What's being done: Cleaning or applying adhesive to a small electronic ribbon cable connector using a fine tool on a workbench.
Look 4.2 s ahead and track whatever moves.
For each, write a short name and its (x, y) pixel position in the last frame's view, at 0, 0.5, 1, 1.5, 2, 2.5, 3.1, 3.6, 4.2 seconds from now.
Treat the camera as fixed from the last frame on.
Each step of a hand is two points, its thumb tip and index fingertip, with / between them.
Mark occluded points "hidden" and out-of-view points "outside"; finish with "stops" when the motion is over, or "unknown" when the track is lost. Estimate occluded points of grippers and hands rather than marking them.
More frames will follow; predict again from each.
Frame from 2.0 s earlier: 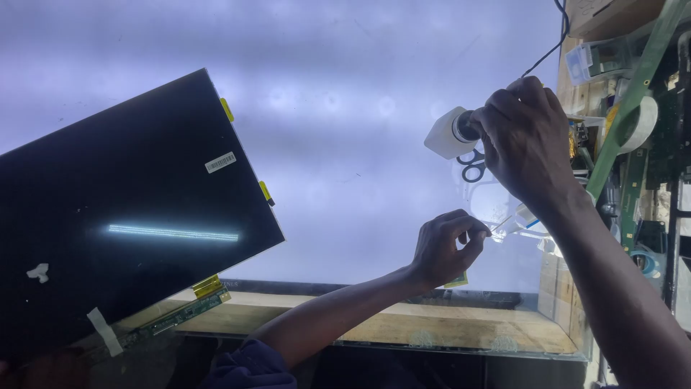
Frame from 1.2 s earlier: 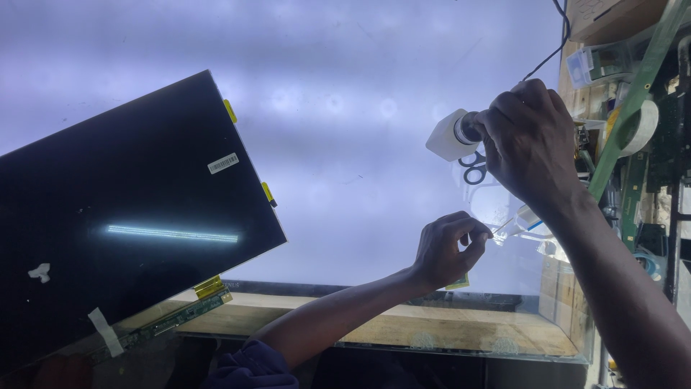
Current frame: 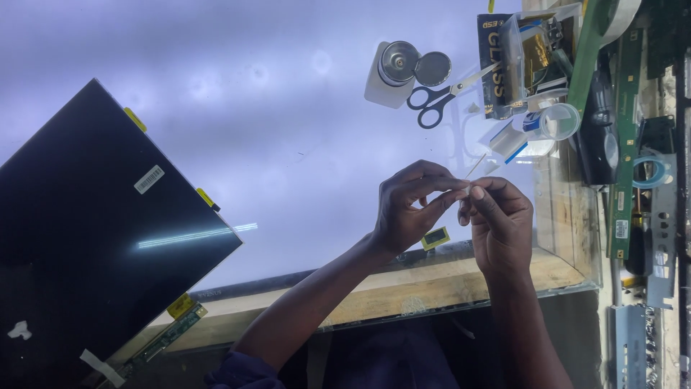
small yellow-edged ribbon connector film: (435, 238) (434, 211) (432, 185) (444, 199) (445, 204) (449, 201) (453, 204) stops
small white cleaning wad: (469, 188) (469, 193) (475, 211) (472, 216) (471, 206) (475, 206) (466, 207) (457, 204) (453, 199)
left hand: (461, 191)/(465, 183) (466, 196)/(465, 188) (430, 185)/(431, 177) (428, 195)/(439, 199) (446, 204)/(430, 194) (442, 188)/(452, 191) (438, 195)/(439, 203) (436, 194)/(441, 199) (440, 189)/(443, 188)
right hand: (477, 188)/(472, 187) (473, 193)/(467, 192) (479, 210)/(480, 213) (473, 217)/(478, 222) (472, 204)/(479, 213) (475, 204)/(483, 213) (465, 207)/(473, 214) (455, 203)/(465, 210) (455, 200)/(455, 201)

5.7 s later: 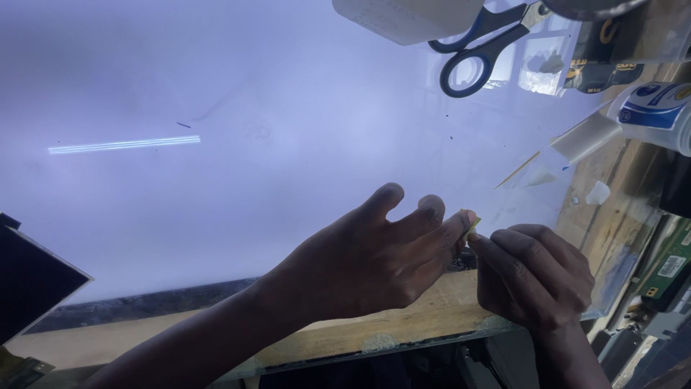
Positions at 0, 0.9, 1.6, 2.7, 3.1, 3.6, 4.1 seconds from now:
small white cleaning wad: (472, 233) (480, 235) (485, 225) (485, 223) (500, 238) (476, 244) (472, 245)
left hand: (440, 234)/(457, 223) (450, 233)/(466, 230) (444, 234)/(475, 233) (449, 232)/(474, 234) (442, 241)/(460, 248) (437, 235)/(467, 233) (444, 237)/(458, 243)
right hand: (481, 236)/(473, 240) (493, 235)/(480, 239) (503, 228)/(488, 227) (497, 224)/(489, 224) (511, 234)/(510, 245) (486, 244)/(485, 253) (484, 247)/(474, 247)

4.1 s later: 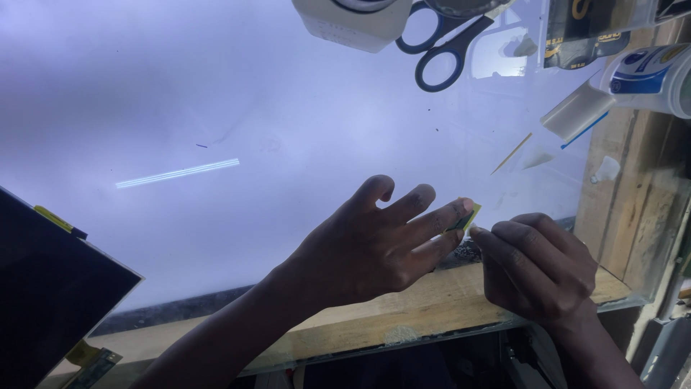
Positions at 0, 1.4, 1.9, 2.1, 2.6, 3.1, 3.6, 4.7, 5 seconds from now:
small yellow-edged ribbon connector film: (468, 216) (464, 216) (462, 216) (463, 216) (454, 210) (445, 206) (446, 206) (456, 208) (455, 209)
small white cleaning wad: (473, 229) (462, 240) (458, 242) (464, 245) (467, 240) (465, 241) (463, 240) stops
left hand: (439, 222)/(454, 226) (451, 228)/(458, 218) (451, 231)/(458, 215) (446, 227)/(456, 220) (435, 219)/(452, 205) (434, 210)/(435, 203) (436, 206)/(439, 199) (440, 222)/(445, 209) (444, 227)/(448, 208)
right hand: (485, 231)/(474, 231) (475, 244)/(470, 248) (463, 241)/(464, 250) (474, 242)/(470, 253) (469, 235)/(477, 251) (459, 254)/(467, 241) (460, 246)/(468, 244) (473, 242)/(465, 245) (473, 241)/(464, 247)

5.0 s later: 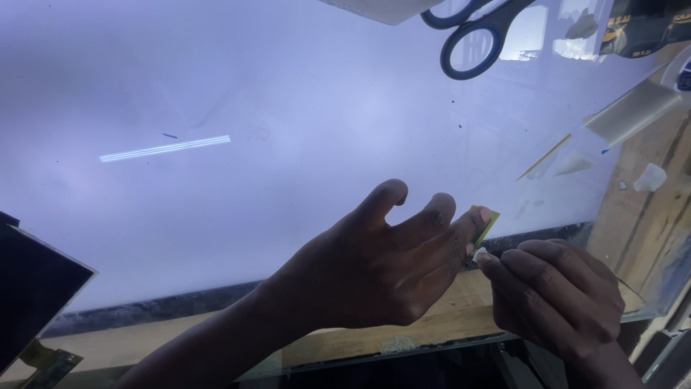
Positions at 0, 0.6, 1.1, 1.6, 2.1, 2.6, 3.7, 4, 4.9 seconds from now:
small yellow-edged ribbon connector film: (484, 223) (490, 226) (491, 232) (483, 231) (483, 230) (484, 229) (486, 234) (483, 241) (481, 238)
small white cleaning wad: (479, 255) (492, 253) (494, 247) (483, 249) (482, 250) (481, 247) (504, 244) (502, 249) (494, 244)
left hand: (469, 243)/(474, 220) (479, 243)/(470, 236) (473, 243)/(484, 236) (467, 259)/(475, 248) (470, 257)/(482, 240) (467, 251)/(479, 239) (464, 248)/(485, 241) (459, 259)/(475, 252) (461, 247)/(481, 244)
right hand: (496, 256)/(485, 261) (511, 256)/(497, 259) (502, 248)/(497, 252) (495, 251)/(494, 258) (499, 255)/(489, 257) (494, 250)/(491, 257) (507, 242)/(516, 261) (499, 246)/(509, 260) (512, 238)/(519, 254)

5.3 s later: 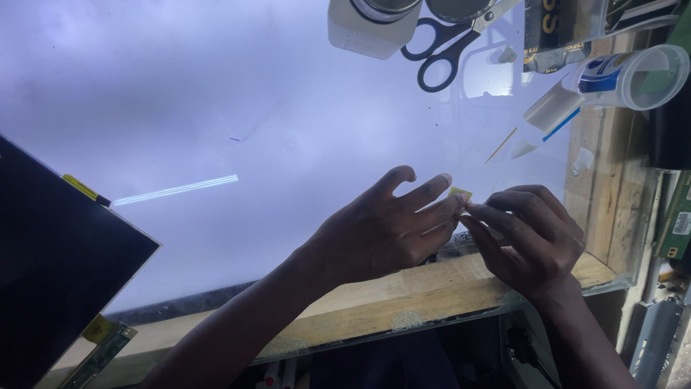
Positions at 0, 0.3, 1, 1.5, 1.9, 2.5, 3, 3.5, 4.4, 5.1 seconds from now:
small white cleaning wad: (464, 207) (461, 209) (507, 259) (489, 255) (474, 217) (472, 218) (465, 225) (458, 229) (459, 217) (487, 205)
left hand: (443, 208)/(448, 212) (443, 205)/(450, 212) (509, 272)/(515, 254) (490, 258)/(490, 256) (429, 228)/(451, 227) (420, 225)/(447, 228) (438, 211)/(440, 219) (441, 215)/(441, 219) (438, 213)/(443, 219) (443, 217)/(450, 215)
right hand: (462, 207)/(473, 208) (462, 204)/(467, 206) (507, 251)/(501, 249) (487, 257)/(484, 245) (477, 210)/(476, 216) (483, 214)/(471, 225) (472, 223)/(468, 229) (471, 226)/(460, 232) (471, 213)/(463, 221) (489, 202)/(497, 216)

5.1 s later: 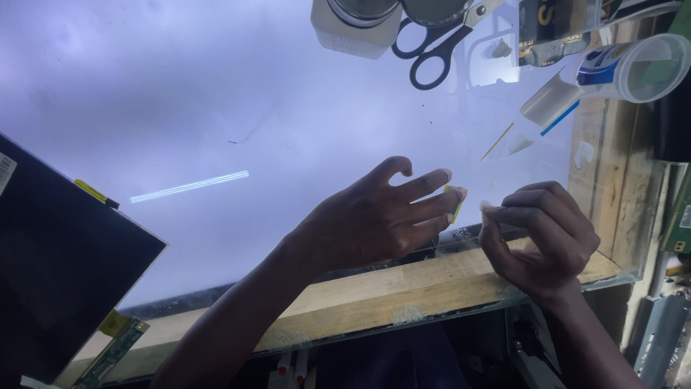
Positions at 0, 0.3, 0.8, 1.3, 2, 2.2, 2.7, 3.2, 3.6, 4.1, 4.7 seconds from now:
small white cleaning wad: (484, 204) (461, 200) (473, 206) (481, 206) (476, 201) (469, 197) (470, 193) (474, 194) (469, 194) (469, 196) (472, 199)
left hand: (440, 215)/(446, 213) (434, 201)/(433, 213) stops
right hand: (486, 201)/(493, 215) (460, 198)/(475, 218) (477, 199)/(481, 224) (484, 198)/(491, 230) (476, 196)/(483, 219) (468, 196)/(475, 211) (470, 190)/(479, 211) (477, 187)/(487, 211) (470, 190)/(479, 213) (470, 191)/(479, 215) (475, 194)/(481, 219)

